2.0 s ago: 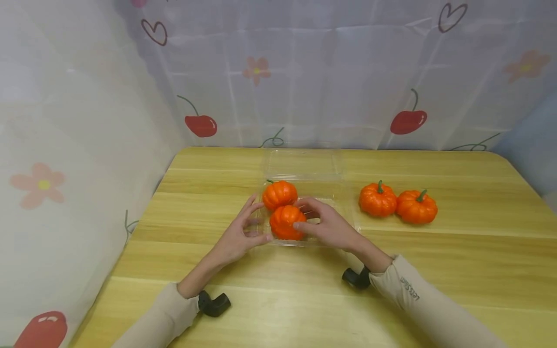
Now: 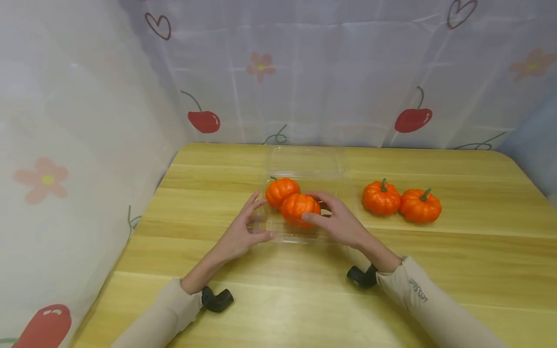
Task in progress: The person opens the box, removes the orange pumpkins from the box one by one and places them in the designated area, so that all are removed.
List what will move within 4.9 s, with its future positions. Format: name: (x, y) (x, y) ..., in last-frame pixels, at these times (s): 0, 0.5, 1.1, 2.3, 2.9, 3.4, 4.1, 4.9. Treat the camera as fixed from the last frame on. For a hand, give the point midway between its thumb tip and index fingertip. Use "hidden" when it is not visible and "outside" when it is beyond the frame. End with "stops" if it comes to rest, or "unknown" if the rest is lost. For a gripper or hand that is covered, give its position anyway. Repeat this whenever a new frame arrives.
small orange pumpkin: (300, 211) (302, 206) (311, 208) (325, 217) (339, 219) (354, 221) (375, 221) (384, 223)
right hand: (304, 205) (305, 203) (313, 208) (331, 214) (345, 217) (361, 219) (379, 219) (389, 221)

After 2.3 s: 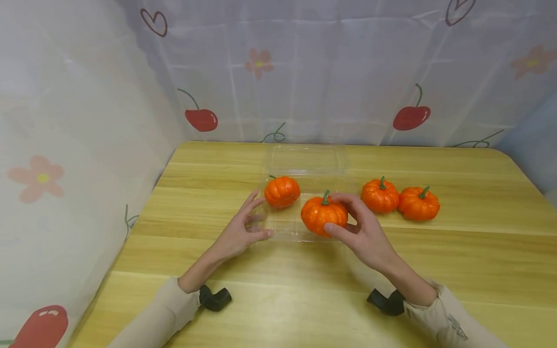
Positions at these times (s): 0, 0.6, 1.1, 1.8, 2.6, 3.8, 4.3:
small orange pumpkin: (324, 216) (338, 218) (353, 219) (375, 219) (383, 222) (388, 224) (389, 225)
right hand: (330, 213) (344, 216) (360, 218) (378, 217) (388, 219) (393, 222) (393, 224)

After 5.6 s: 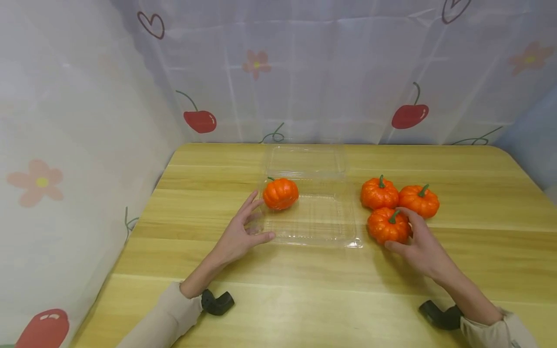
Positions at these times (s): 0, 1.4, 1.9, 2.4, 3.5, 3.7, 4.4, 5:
small orange pumpkin: (280, 193) (280, 193) (280, 193) (281, 195) (284, 204) (284, 205) (285, 205) (291, 204)
right hand: (393, 225) (310, 200) (280, 195) (278, 190) (282, 200) (282, 200) (282, 201) (288, 198)

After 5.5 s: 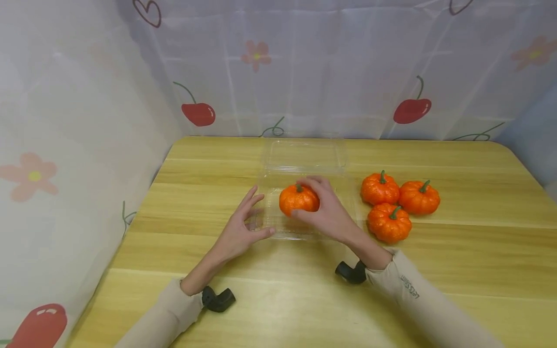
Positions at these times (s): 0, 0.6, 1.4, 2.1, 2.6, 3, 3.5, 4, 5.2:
small orange pumpkin: (298, 201) (314, 207) (352, 207) (387, 217) (410, 219) (431, 221) (439, 227) (432, 230) (428, 231)
right hand: (296, 197) (312, 203) (348, 202) (385, 212) (411, 212) (431, 213) (440, 221) (431, 226) (428, 227)

